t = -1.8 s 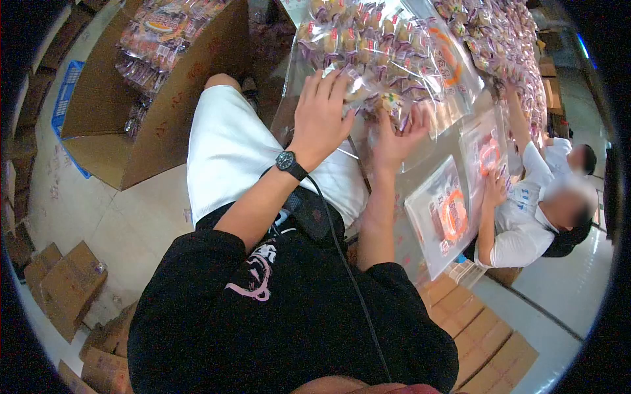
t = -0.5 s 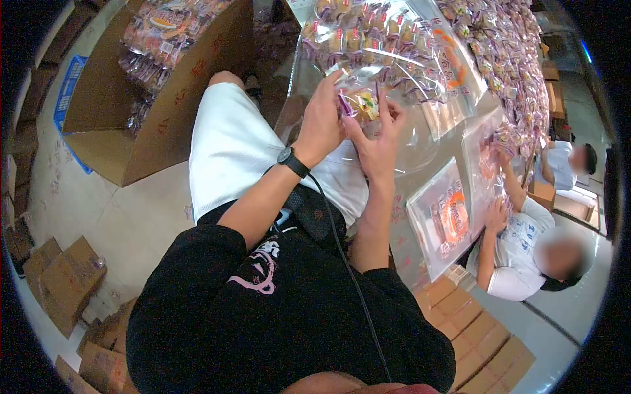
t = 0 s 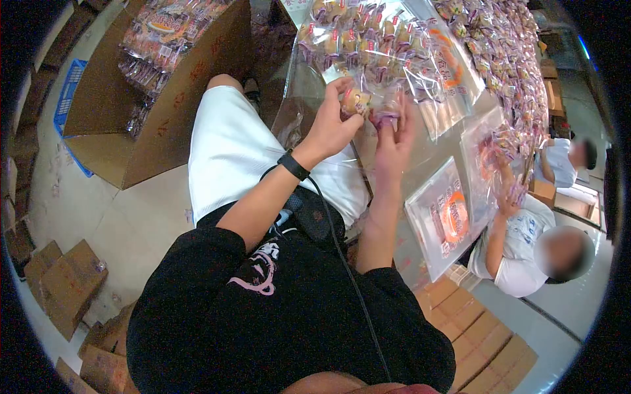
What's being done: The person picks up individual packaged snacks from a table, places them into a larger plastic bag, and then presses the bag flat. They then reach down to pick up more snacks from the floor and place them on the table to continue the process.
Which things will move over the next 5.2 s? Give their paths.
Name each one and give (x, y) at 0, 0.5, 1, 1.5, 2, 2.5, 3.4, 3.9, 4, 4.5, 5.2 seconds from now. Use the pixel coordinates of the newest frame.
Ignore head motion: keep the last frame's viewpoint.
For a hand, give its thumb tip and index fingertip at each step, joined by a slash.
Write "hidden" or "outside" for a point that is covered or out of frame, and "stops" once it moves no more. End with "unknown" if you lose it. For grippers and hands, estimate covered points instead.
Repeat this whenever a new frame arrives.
purple-edged wrapped snack: (355, 100) (356, 97) (369, 105) (377, 108) (373, 100) (387, 62) (378, 61) hidden hidden hidden hidden
purple-edged wrapped snack: (386, 104) (386, 111) (400, 112) (403, 112) (404, 115) (408, 66) (402, 64) (397, 62) (395, 64) (389, 59) hidden
left hand: (358, 113)/(346, 80) (353, 112)/(353, 77) (381, 121)/(374, 114) (375, 97)/(373, 114) (375, 105)/(369, 89) (372, 69)/(380, 47) (362, 67)/(369, 49) (368, 58)/(370, 46) (366, 57)/(368, 45) (366, 53)/(367, 38) (374, 67)/(377, 45)
right hand: (385, 117)/(402, 97) (365, 122)/(391, 101) (398, 121)/(415, 105) (357, 134)/(388, 105) (400, 118)/(414, 110) (418, 69)/(420, 57) (393, 62)/(410, 57) (374, 61)/(399, 54) (375, 61)/(398, 56) (368, 74)/(398, 52) (402, 76)/(402, 49)

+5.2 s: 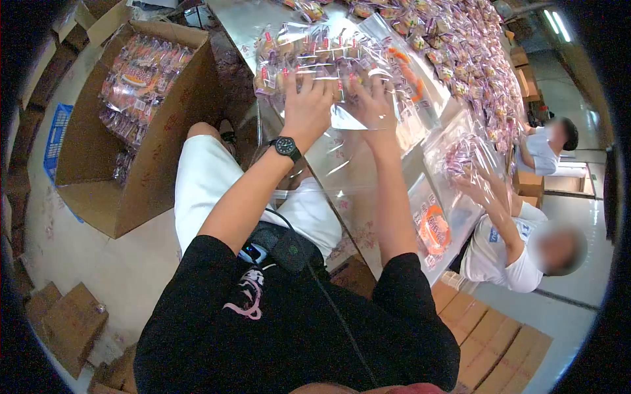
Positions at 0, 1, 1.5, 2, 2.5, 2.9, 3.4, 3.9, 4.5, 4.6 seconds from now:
left hand: (327, 103)/(328, 80) (329, 93)/(337, 74) (344, 99)/(350, 73) (355, 91)/(360, 72) (355, 94)/(358, 71) (354, 93)/(355, 70) (355, 92)/(346, 73) stops
right hand: (357, 106)/(352, 79) (369, 94)/(366, 73) (373, 100)/(369, 71) (372, 94)/(373, 65) (357, 102)/(367, 83) (363, 104)/(366, 84) (360, 108)/(362, 84) (369, 103)/(368, 90) (360, 105)/(377, 92) (361, 99)/(378, 88)

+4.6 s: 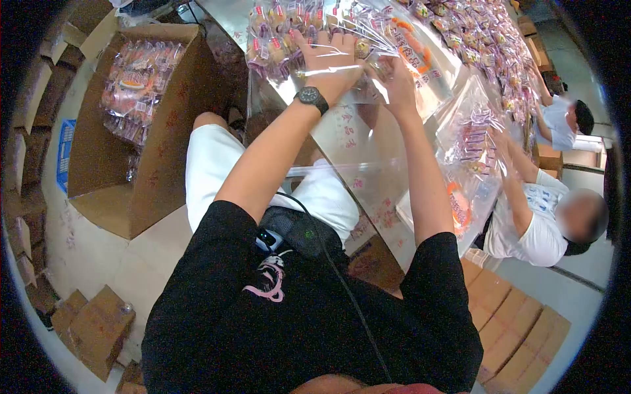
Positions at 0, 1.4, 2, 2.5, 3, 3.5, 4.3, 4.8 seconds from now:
left hand: (359, 59)/(348, 40) (347, 73)/(353, 48) (338, 64)/(341, 42) (327, 72)/(336, 50) (334, 86)/(341, 60) (368, 91)/(382, 71) (352, 75)/(360, 53) (352, 76)/(367, 49)
right hand: (366, 71)/(383, 58) (352, 77)/(361, 55) (347, 72)/(352, 47) (349, 77)/(349, 52) (343, 119)/(352, 89) (383, 114)/(401, 109) (349, 103)/(363, 79) (368, 78)/(379, 60)

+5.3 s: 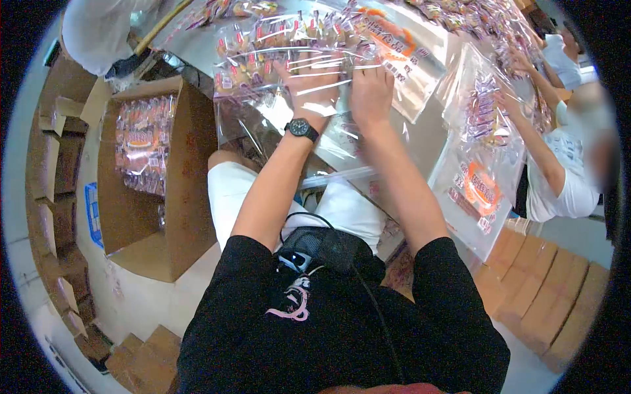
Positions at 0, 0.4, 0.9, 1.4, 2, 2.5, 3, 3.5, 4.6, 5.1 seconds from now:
left hand: (330, 77)/(337, 51) (334, 77)/(336, 55) (295, 101)/(290, 72) (312, 75)/(314, 55) (314, 83)/(302, 50) (280, 83)/(262, 59) (274, 75)/(269, 54) (284, 89)/(279, 57) (264, 86)/(256, 65) (246, 91)/(247, 59)
right hand: (352, 79)/(355, 69) (347, 84)/(349, 73) (339, 80)/(343, 60) (341, 79)/(334, 61) (326, 88)/(335, 59) (310, 83)/(309, 66) (302, 79)/(302, 54) (301, 87)/(300, 57) (298, 99)/(283, 67) (266, 85)/(259, 58)

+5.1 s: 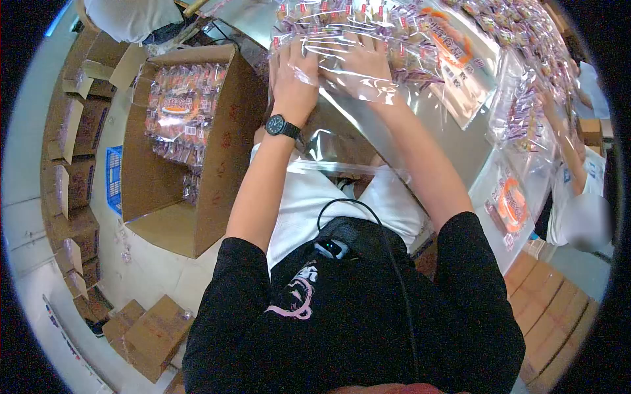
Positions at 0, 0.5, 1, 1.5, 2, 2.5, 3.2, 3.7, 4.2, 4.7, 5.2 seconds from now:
large clear plastic bag: (350, 71) (348, 67) (344, 70) (356, 92) (366, 95) (367, 91) (367, 90) (375, 90) (372, 91) (371, 91) (377, 92)
left hand: (309, 69)/(315, 37) (311, 52)/(317, 36) (320, 65)/(322, 41) (331, 115)/(331, 89) (320, 130)/(296, 103) (315, 135)/(314, 123) (321, 147)/(323, 133) (317, 146)/(313, 134) (316, 153)/(313, 141) (316, 152)/(315, 140) (314, 150)/(310, 136)
right hand: (330, 67)/(327, 38) (338, 65)/(340, 45) (332, 68)/(338, 39) (352, 81)/(352, 53) (322, 99)/(315, 74) (320, 89)/(295, 70) (313, 90)/(305, 73) (328, 101)/(313, 69) (357, 92)/(349, 62) (328, 99)/(327, 61) (327, 86)/(331, 56)

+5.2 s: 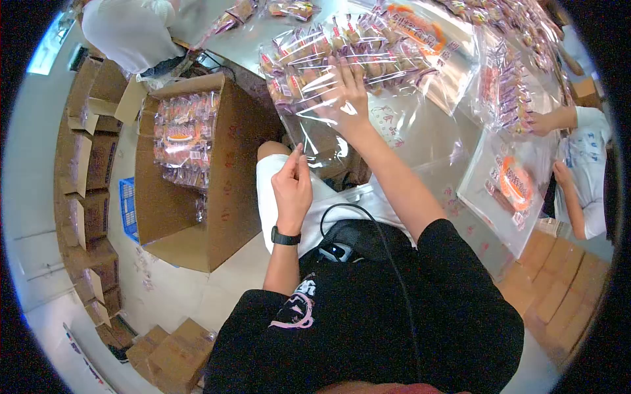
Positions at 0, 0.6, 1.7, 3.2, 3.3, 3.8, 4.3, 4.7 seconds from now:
large clear plastic bag: (353, 94) (355, 92) (342, 85) (362, 100) (365, 100) (354, 99) (345, 103) (333, 93)
left hand: (304, 156)/(299, 145) (307, 158)/(302, 145) (323, 58)/(309, 32) (399, 107)/(417, 93) (398, 106)/(412, 100) (408, 98)/(415, 88) (409, 124)/(418, 108) (373, 154)/(370, 149)
right hand: (308, 97)/(305, 69) (311, 101)/(308, 79) (360, 48)/(367, 26) (397, 133)/(411, 102) (391, 128)/(404, 100) (374, 113)/(386, 84) (348, 98)/(352, 66) (321, 91)/(328, 61)

